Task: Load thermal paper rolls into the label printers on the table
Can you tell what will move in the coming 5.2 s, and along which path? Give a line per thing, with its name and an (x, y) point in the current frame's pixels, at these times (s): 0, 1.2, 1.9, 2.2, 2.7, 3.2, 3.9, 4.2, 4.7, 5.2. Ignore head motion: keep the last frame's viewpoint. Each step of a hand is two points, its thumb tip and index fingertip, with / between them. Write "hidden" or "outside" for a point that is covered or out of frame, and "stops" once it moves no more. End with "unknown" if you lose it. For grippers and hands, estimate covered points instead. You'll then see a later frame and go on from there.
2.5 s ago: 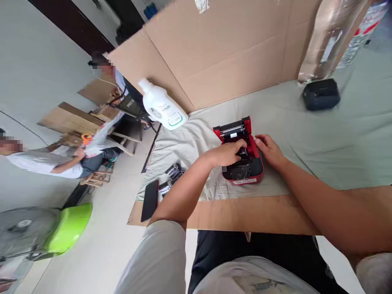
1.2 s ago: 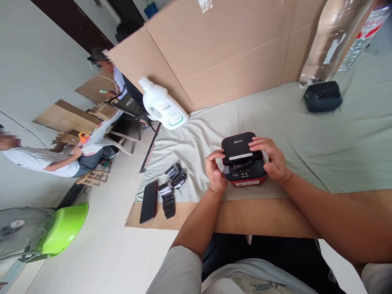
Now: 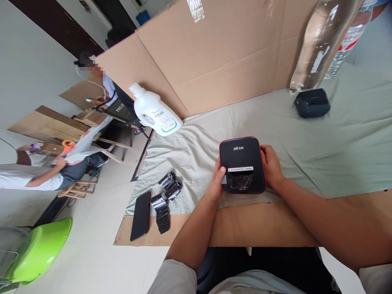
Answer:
red and black label printer: (242, 165) hidden (182, 128) stops
small black label printer: (312, 104) (312, 104) (312, 104) (312, 104) (312, 104) (307, 101) (230, 172) (236, 170) (240, 168) (242, 168)
right hand: (259, 150)/(254, 150) (244, 164)/(241, 162) (244, 162)/(243, 165) (246, 167)/(246, 171) (263, 170)/(263, 171) (294, 112)/(317, 94) (235, 178)/(241, 154) (232, 172)/(240, 146) (235, 170)/(245, 144) (240, 168)/(245, 144)

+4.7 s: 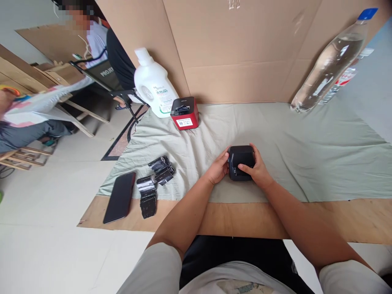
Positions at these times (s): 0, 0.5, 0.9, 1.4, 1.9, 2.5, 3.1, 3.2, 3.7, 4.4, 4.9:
small black label printer: (242, 163) (244, 163) (243, 163) (245, 175) (241, 176) stops
black and white thermal paper roll: hidden hidden hidden (244, 168) (244, 168) (240, 166) (238, 162) (237, 163) (184, 182) (178, 202) (178, 202)
left hand: (229, 152)/(233, 146) (234, 160)/(233, 152) (235, 159)/(233, 152) (238, 161)/(237, 156) (231, 159)/(230, 161) (232, 166)/(237, 165) (233, 160)/(232, 160) (234, 160)/(232, 160) (181, 185)/(184, 180) (144, 181)/(151, 170) (159, 167)/(161, 157)
right hand: (238, 164)/(249, 142) (243, 163)/(247, 143) (244, 167)/(247, 142) (258, 149)/(256, 158) (249, 152)/(246, 159) (249, 152)/(246, 158) (245, 164)/(244, 157) (246, 165)/(243, 159) (248, 157)/(247, 157) stops

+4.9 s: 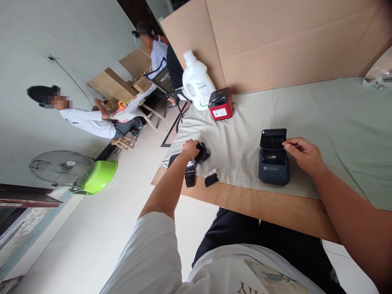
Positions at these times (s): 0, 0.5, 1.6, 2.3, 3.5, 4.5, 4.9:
small black label printer: (274, 164) (274, 164) (276, 165) (277, 165) (275, 169) (340, 113) (362, 106)
black thermal paper roll: (201, 149) (231, 172) (275, 158) hidden hidden hidden hidden
left hand: (198, 150)/(199, 143) (227, 175)/(234, 165) (270, 159)/(278, 152) (281, 164)/(280, 165) (268, 161)/(259, 147) (274, 175)/(277, 172) (271, 177)/(278, 175)
right hand: (283, 144)/(283, 145) (283, 144)/(282, 145) (284, 144)/(281, 145) (288, 140)/(286, 143) (275, 162)/(273, 151) (345, 100)/(339, 104) unknown

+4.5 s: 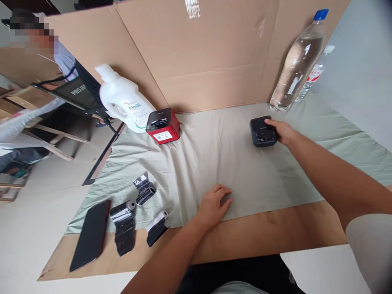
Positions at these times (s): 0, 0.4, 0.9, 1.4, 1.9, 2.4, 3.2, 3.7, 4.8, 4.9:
red and black label printer: (163, 127) (163, 127) (163, 127) (166, 127) (178, 131) (218, 169) (220, 174) (220, 174) (222, 178) (222, 178)
small black label printer: (263, 131) (274, 125) (286, 119) stops
left hand: (229, 200)/(232, 194) (227, 201)/(233, 196) (234, 232)/(236, 220) (172, 121)/(156, 117) (180, 126)/(169, 124) (235, 178)/(216, 166) (199, 183)/(195, 166) (206, 184)/(208, 156) (218, 169)/(224, 164) (220, 171)/(225, 165)

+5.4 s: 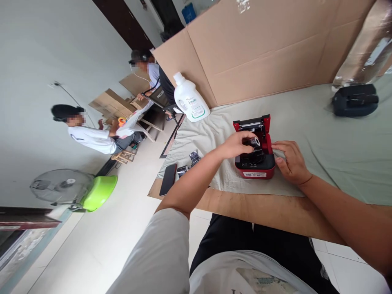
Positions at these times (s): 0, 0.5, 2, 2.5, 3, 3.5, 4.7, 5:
red and black label printer: (255, 157) (255, 157) (255, 157) (253, 154) (253, 153) (254, 153) (257, 153) (233, 128)
black thermal paper roll: (253, 145) (197, 165) hidden hidden (201, 161) stops
black paper roll with long tail: (183, 171) (183, 171) (212, 182) (254, 154) (252, 152) hidden hidden hidden
left hand: (252, 149)/(257, 142) (199, 162)/(203, 157) (212, 176)/(219, 171) (255, 153)/(258, 147) (250, 131)/(254, 128) (239, 161)/(245, 148) (248, 163)/(241, 146) (218, 125)/(224, 124)
right hand: (276, 158)/(269, 147) (276, 158)/(266, 148) (272, 159)/(267, 147) (261, 171)/(258, 162) (257, 171)/(251, 166) (257, 171)/(252, 166) (276, 151)/(268, 146) (260, 162)/(259, 145)

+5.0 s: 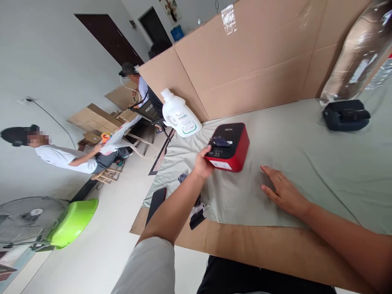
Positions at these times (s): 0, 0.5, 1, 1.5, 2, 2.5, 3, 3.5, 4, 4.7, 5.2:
red and black label printer: (228, 147) (196, 134) stops
small black label printer: (345, 115) (345, 115) (345, 115) (341, 110) (277, 152) (256, 179) (260, 180) (262, 183) (261, 191) stops
black thermal paper roll: hidden hidden hidden hidden hidden hidden hidden (261, 186) (261, 186) (274, 191) (274, 195)
left hand: (212, 145)/(218, 143) (184, 132)/(188, 133) (229, 152)/(228, 149) (251, 174)/(252, 172) (253, 174)/(252, 161) (239, 169)/(244, 158) (248, 175)/(246, 161) (249, 178)/(250, 165) (247, 176)/(248, 175) (269, 184)/(262, 185) (261, 189)/(260, 179)
right hand: (263, 185)/(259, 166) (260, 188)/(257, 170) (255, 204)/(252, 184) (319, 120)/(344, 102) (273, 167)/(281, 142) (253, 189)/(266, 153) (258, 188)/(270, 156) (273, 172)/(267, 162) (269, 170)/(270, 176) (270, 169)/(271, 177) (271, 168)/(275, 179)

